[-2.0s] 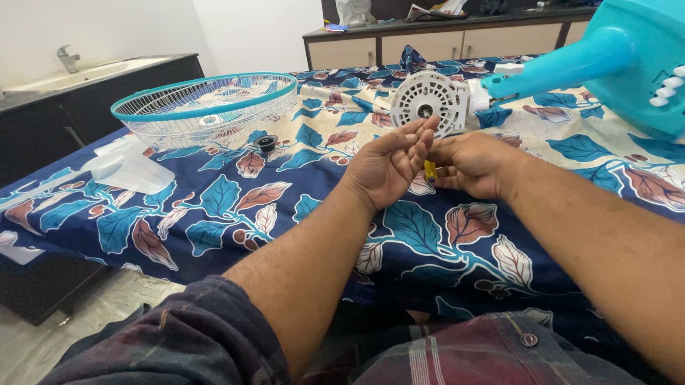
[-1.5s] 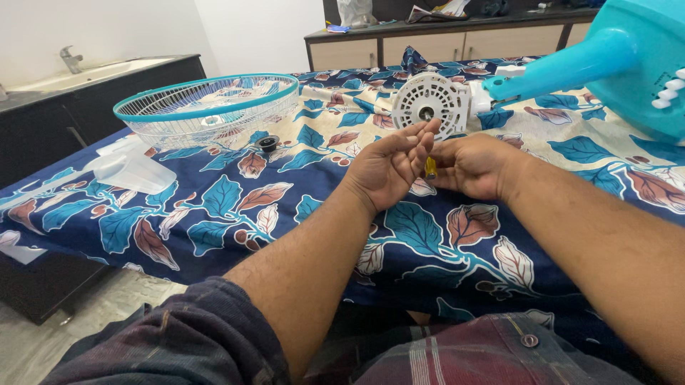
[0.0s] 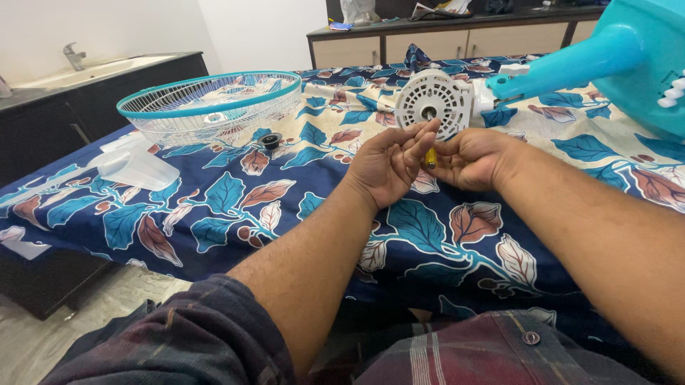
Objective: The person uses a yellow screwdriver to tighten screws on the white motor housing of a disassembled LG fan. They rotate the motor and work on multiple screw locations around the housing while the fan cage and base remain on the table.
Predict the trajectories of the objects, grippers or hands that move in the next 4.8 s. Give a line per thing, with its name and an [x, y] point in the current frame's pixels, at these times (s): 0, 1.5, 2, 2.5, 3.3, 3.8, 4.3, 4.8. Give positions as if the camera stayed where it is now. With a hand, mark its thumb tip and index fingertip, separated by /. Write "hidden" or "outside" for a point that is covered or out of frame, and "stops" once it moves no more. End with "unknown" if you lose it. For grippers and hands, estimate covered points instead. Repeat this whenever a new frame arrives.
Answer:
left hand: [407, 128]/[427, 125] [428, 182]/[411, 162] [432, 181]/[409, 165] [429, 182]/[404, 163] [432, 184]/[401, 160] [433, 184]/[403, 160] [433, 179]/[411, 163] [434, 178]/[408, 163]
right hand: [435, 140]/[424, 137] [416, 149]/[409, 156] [418, 158]/[413, 163] [421, 159]/[415, 165] [429, 155]/[415, 164] stops

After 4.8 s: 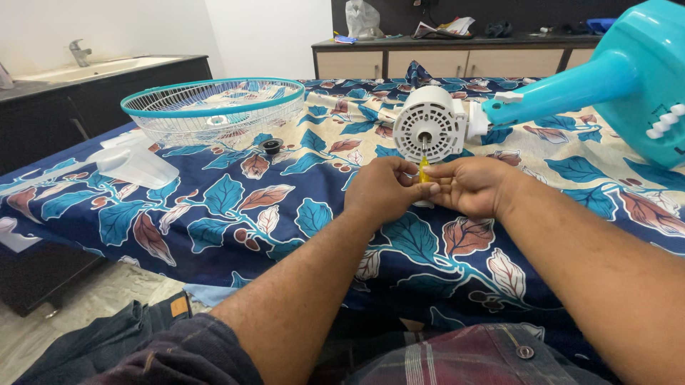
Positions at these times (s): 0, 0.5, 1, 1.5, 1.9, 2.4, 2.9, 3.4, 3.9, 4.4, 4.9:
right hand: [430, 167]/[417, 175] [433, 168]/[420, 175] [428, 165]/[418, 177] [431, 166]/[418, 176] [429, 159]/[414, 173] [430, 156]/[416, 172] [428, 162]/[418, 175] [430, 161]/[418, 172] [432, 167]/[419, 175] [435, 168]/[424, 177] [416, 163]/[413, 171]

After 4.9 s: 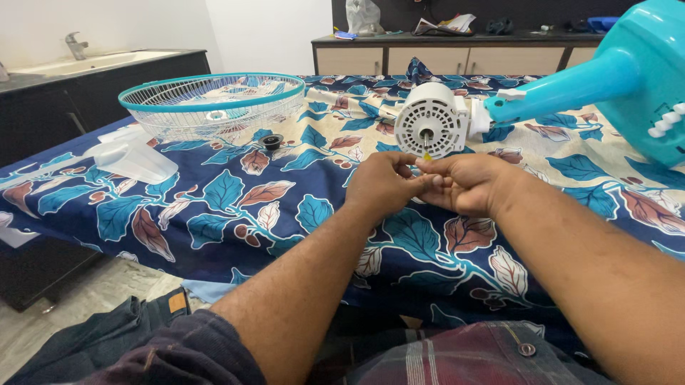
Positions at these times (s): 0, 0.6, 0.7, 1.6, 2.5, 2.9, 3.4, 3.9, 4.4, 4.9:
yellow screwdriver: [427, 159] [426, 163] [425, 164] [518, 151] [504, 149] [504, 151] [503, 150] [504, 150] [502, 150] [418, 147]
left hand: [432, 184]/[414, 164] [433, 183]/[415, 163] [435, 184]/[415, 161] [428, 181]/[422, 180] [432, 143]/[410, 145] [434, 140]/[414, 145] [432, 145]/[414, 146] [433, 144]/[414, 146] [430, 151]/[410, 148] [309, 162]/[303, 160]
right hand: [418, 160]/[414, 167] [431, 154]/[421, 170] [434, 162]/[419, 173] [502, 165]/[520, 164] [494, 169]/[512, 163] [493, 169]/[511, 161] [493, 168]/[510, 161] [493, 169]/[510, 161] [493, 168]/[510, 164] [410, 167]/[427, 154]

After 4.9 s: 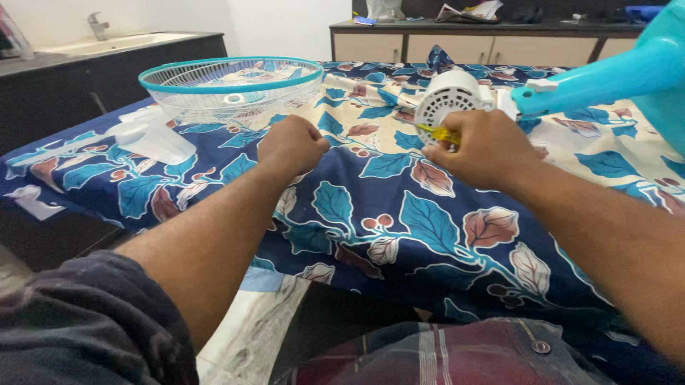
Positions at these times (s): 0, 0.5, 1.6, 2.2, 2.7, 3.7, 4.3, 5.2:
yellow screwdriver: [439, 134] [335, 165] [529, 119] [580, 116] [561, 108] [458, 168] [467, 163] [467, 170]
white fan motor housing: [451, 104] [451, 104] [451, 104] [465, 103] [471, 112] stops
left hand: [325, 146]/[320, 145] [263, 161]/[256, 157] [388, 118]/[379, 132] [462, 111]/[469, 116] [487, 136]/[501, 149] [463, 168]/[448, 157] [470, 182]/[454, 150] [482, 190]/[459, 150]
right hand: [430, 154]/[449, 141] [331, 183]/[347, 168] [506, 139]/[522, 146] [538, 130]/[547, 135] [551, 123]/[542, 135] [466, 161]/[446, 170] [476, 152]/[451, 158] [460, 140]/[447, 161]

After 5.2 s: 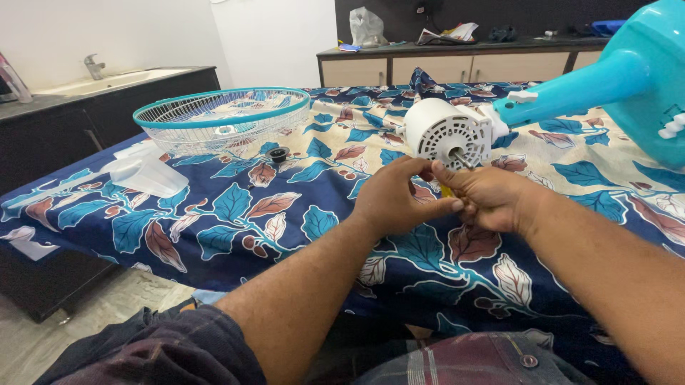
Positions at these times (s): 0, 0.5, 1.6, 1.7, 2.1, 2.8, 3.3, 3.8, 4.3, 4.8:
left hand: [459, 208]/[436, 171] [462, 208]/[438, 171] [453, 163]/[444, 172] [451, 164]/[446, 171] [441, 158]/[443, 172] [435, 161]/[437, 176] [433, 169]/[440, 178] [439, 163]/[435, 178] [443, 165]/[435, 176] [437, 161]/[435, 176]
right hand: [437, 161]/[427, 181] [442, 168]/[428, 177] [432, 179]/[448, 182] [434, 177]/[443, 181] [457, 178]/[441, 181] [450, 181]/[439, 184] [450, 188]/[430, 188] [447, 176]/[435, 185] [443, 176]/[439, 183] [451, 181]/[436, 185]

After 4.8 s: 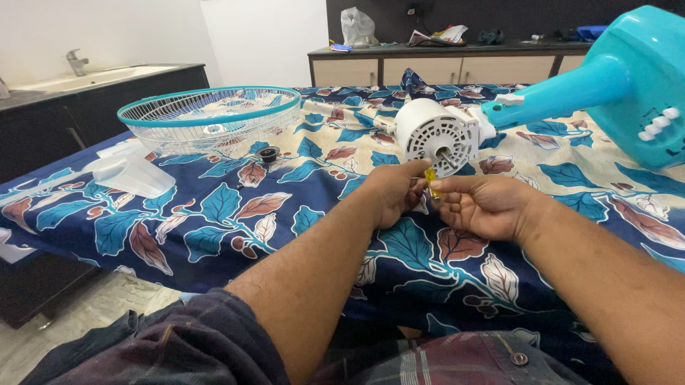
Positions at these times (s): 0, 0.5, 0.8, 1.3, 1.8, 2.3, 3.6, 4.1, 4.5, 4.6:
yellow screwdriver: [431, 180] [432, 180] [436, 190] [431, 190] [432, 186] [438, 175] [520, 147] stops
left hand: [427, 163]/[425, 177] [427, 163]/[428, 176] [430, 168]/[430, 178] [429, 166]/[429, 177] [433, 166]/[430, 177] [423, 166]/[427, 175] [426, 149]/[427, 151] [420, 154]/[429, 152] stops
right hand: [440, 183]/[426, 186] [444, 179]/[429, 185] [446, 173]/[429, 184] [444, 182]/[429, 188] [432, 180]/[426, 183] [435, 179]/[430, 184] [509, 171]/[512, 170] stops

